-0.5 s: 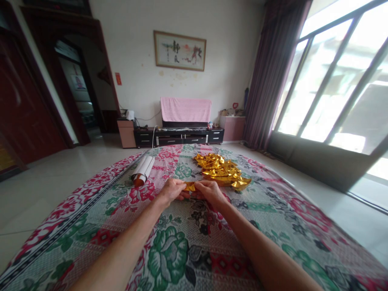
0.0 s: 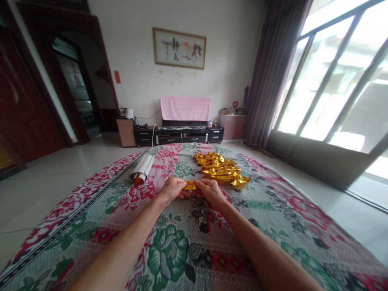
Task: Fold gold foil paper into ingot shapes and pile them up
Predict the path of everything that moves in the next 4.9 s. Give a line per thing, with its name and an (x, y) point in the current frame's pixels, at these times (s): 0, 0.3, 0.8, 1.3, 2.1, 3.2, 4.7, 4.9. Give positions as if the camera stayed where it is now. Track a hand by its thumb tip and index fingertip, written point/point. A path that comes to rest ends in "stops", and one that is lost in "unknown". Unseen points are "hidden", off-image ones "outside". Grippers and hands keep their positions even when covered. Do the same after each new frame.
left hand: (188, 183)/(192, 186) (187, 182)/(191, 186) (188, 186)/(192, 186) (187, 185)/(192, 185) (187, 182)/(189, 186) (183, 175)/(184, 184) (189, 186)/(191, 188) (188, 186)/(191, 187)

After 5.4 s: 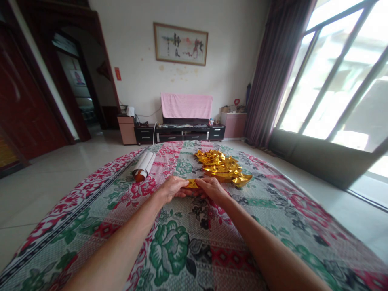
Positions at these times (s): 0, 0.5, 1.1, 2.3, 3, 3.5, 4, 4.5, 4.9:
gold foil ingot: (192, 184) (192, 184) (192, 184) (192, 181) (208, 183) (226, 181) (226, 179) (226, 180) (223, 180)
left hand: (190, 183)/(192, 185) (190, 183)/(191, 186) (190, 182)/(192, 186) (183, 174)/(184, 172) (196, 183)/(199, 184) (213, 180)/(216, 182) (213, 180)/(216, 181) (215, 182)/(218, 181) (210, 180)/(211, 175)
right hand: (195, 180)/(191, 185) (195, 180)/(191, 185) (195, 180)/(191, 185) (206, 183)/(201, 181) (228, 166)/(221, 161) (242, 166)/(235, 162) (241, 165)/(234, 162) (240, 166)/(233, 163) (235, 166)/(229, 163)

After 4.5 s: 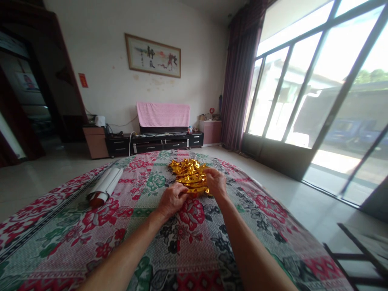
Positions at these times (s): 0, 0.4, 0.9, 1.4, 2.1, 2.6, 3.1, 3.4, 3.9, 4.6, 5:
gold foil sheet with white back: hidden hidden hidden hidden hidden hidden hidden (100, 194) (99, 189) (98, 171) (131, 172)
left hand: (187, 194)/(189, 192) (181, 193)/(183, 187) (134, 179)/(138, 177) (84, 182)/(79, 179) (94, 196)/(88, 191) (93, 195)/(92, 188) (94, 193)/(93, 186) (92, 195)/(94, 190) (92, 191)/(94, 186) (90, 164)/(85, 169) (115, 167)/(116, 165)
right hand: (209, 174)/(204, 171) (205, 174)/(200, 172) (159, 201)/(149, 200) (132, 205)/(125, 207) (134, 205)/(125, 209) (134, 205)/(125, 211) (134, 206)/(125, 210) (133, 206)/(125, 210) (133, 206)/(124, 210) (142, 196)/(137, 190) (153, 183)/(157, 177)

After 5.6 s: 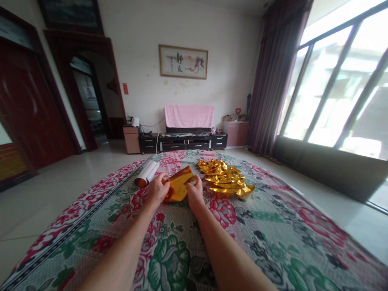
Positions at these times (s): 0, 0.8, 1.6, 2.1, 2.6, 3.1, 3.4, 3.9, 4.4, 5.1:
gold foil sheet with white back: (178, 185) (177, 178) (177, 183) (178, 191) (179, 199) (176, 197) (179, 194) (179, 194) (179, 194) (177, 189)
left hand: (168, 183)/(168, 176) (174, 178)/(174, 176) (173, 184)/(173, 179) (171, 198)/(178, 192) (170, 196)/(175, 197) (167, 198)/(169, 198) (169, 196)/(172, 197) (171, 193)/(168, 192) (171, 193)/(171, 189) (171, 184)/(168, 181)
right hand: (187, 185)/(195, 175) (186, 182)/(183, 178) (189, 188)/(184, 183) (191, 195)/(184, 192) (192, 206)/(181, 203) (191, 207)/(185, 207) (191, 198)/(191, 204) (190, 195)/(189, 192) (190, 194)/(187, 190) (188, 188)/(189, 187)

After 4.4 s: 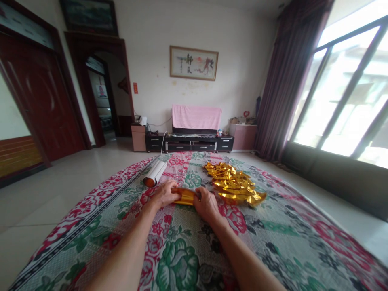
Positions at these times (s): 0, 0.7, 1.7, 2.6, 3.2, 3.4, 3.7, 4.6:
left hand: (178, 195)/(179, 190) (179, 186)/(177, 183) (180, 185)/(182, 184) stops
right hand: (197, 197)/(195, 193) (197, 191)/(197, 190) (201, 186)/(198, 183) (203, 185)/(200, 184) stops

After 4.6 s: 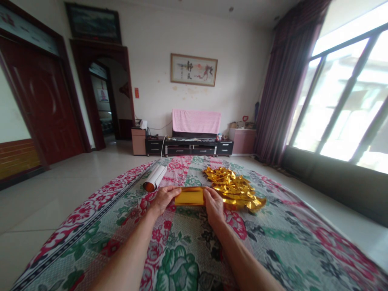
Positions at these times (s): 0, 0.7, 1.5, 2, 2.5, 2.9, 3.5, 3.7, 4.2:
gold foil sheet with white back: (190, 196) (188, 203) stops
left hand: (181, 191)/(182, 191) (177, 196)/(179, 199) (177, 195)/(178, 198) (177, 195)/(177, 198) (178, 195)/(180, 195) (183, 199)/(180, 199) (186, 206)/(180, 199) (185, 207)/(180, 199) (177, 208)/(180, 197)
right hand: (205, 190)/(202, 188) (202, 198)/(198, 200) (202, 199)/(199, 200) (201, 198)/(199, 201) (200, 199)/(197, 196) (198, 201)/(197, 203) (194, 207)/(197, 203) (198, 207)/(197, 203) (201, 209)/(196, 203)

